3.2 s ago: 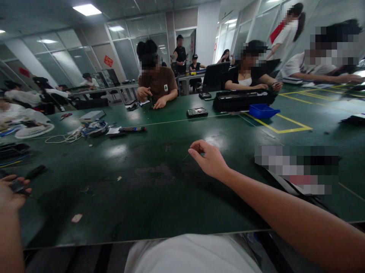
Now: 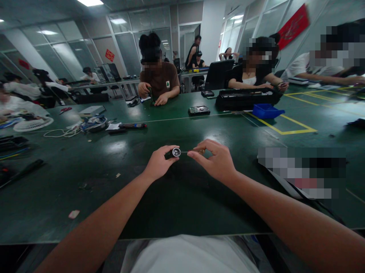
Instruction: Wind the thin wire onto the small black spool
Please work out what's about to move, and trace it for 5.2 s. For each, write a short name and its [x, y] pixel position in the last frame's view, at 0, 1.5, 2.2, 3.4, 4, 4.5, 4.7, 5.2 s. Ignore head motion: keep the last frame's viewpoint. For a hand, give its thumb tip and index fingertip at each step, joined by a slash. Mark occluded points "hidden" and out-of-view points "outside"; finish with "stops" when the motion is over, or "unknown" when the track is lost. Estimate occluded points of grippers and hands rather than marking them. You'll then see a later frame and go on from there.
right hand: [189, 153]/[194, 153] [195, 147]/[191, 148] [197, 142]/[195, 144] [193, 148]/[191, 148] [194, 150]/[188, 145] stops

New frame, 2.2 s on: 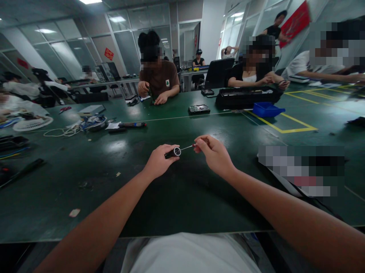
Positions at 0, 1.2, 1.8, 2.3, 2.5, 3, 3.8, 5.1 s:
right hand: [198, 140]/[195, 143] [194, 146]/[191, 147] [194, 149]/[189, 144] [194, 148]/[188, 143] [194, 148]/[190, 145] [194, 149]/[190, 143] [202, 135]/[200, 140] [195, 147]/[190, 142]

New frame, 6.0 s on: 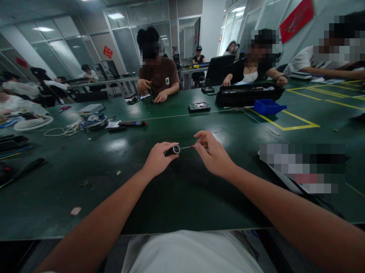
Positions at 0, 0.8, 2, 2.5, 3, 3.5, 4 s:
black cylindrical spool with silver rim: [173, 150] [173, 150] [175, 151] [175, 151] [166, 145] [184, 151] [187, 152]
thin red-handled screwdriver: [193, 146] [191, 145] [194, 143] [197, 143] [200, 138] [203, 134] [203, 135]
small round metal insert: hidden hidden hidden [182, 152] [194, 156] stops
left hand: [177, 155]/[179, 144] [175, 154]/[179, 143] [177, 156]/[180, 145] [177, 156]/[180, 145] [170, 142]/[172, 138] [188, 155]/[188, 154] [194, 156]/[192, 154]
right hand: [195, 144]/[192, 138] [194, 141]/[192, 142] [198, 139]/[196, 141] [200, 137]/[199, 140] [205, 133]/[203, 136] [209, 129]/[207, 131] [208, 130]/[205, 132]

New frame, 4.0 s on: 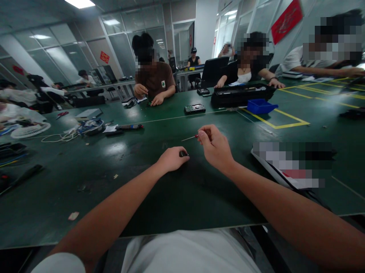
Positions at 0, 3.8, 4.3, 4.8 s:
black cylindrical spool with silver rim: hidden [122, 145] [168, 148] [169, 150]
thin red-handled screwdriver: [196, 136] [192, 140] [191, 143] [186, 145]
left hand: [189, 157]/[188, 156] [123, 142]/[125, 136] [171, 156]/[173, 143] [174, 155]/[175, 145]
right hand: [200, 132]/[198, 134] [194, 136]/[193, 138] [194, 136]/[194, 139] [189, 143]/[187, 141]

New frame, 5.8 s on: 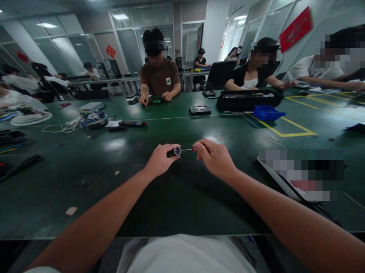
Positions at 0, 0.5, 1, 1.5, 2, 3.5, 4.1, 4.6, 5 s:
thin red-handled screwdriver: [194, 149] [195, 150] [194, 150] [195, 145] [196, 145] [195, 150] [193, 148] [196, 146] [201, 143]
right hand: [195, 144]/[193, 149] [196, 144]/[191, 144] [196, 146]/[192, 145] [202, 137]/[199, 142] [200, 138]/[199, 142] [196, 146]/[191, 143] [196, 148]/[194, 144] [202, 138]/[200, 142] [208, 137]/[205, 140]

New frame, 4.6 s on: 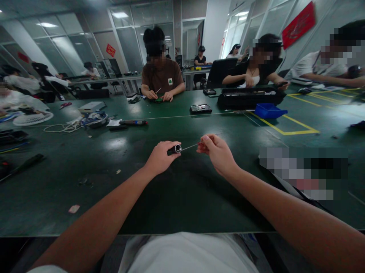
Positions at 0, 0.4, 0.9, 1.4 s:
black cylindrical spool with silver rim: [176, 149] [176, 151] [175, 151] [181, 158]
small round metal insert: [179, 148] [181, 151] [194, 165] [194, 165]
left hand: [179, 154]/[181, 144] [179, 156]/[181, 146] [179, 155]/[180, 147] [189, 162]/[187, 155]

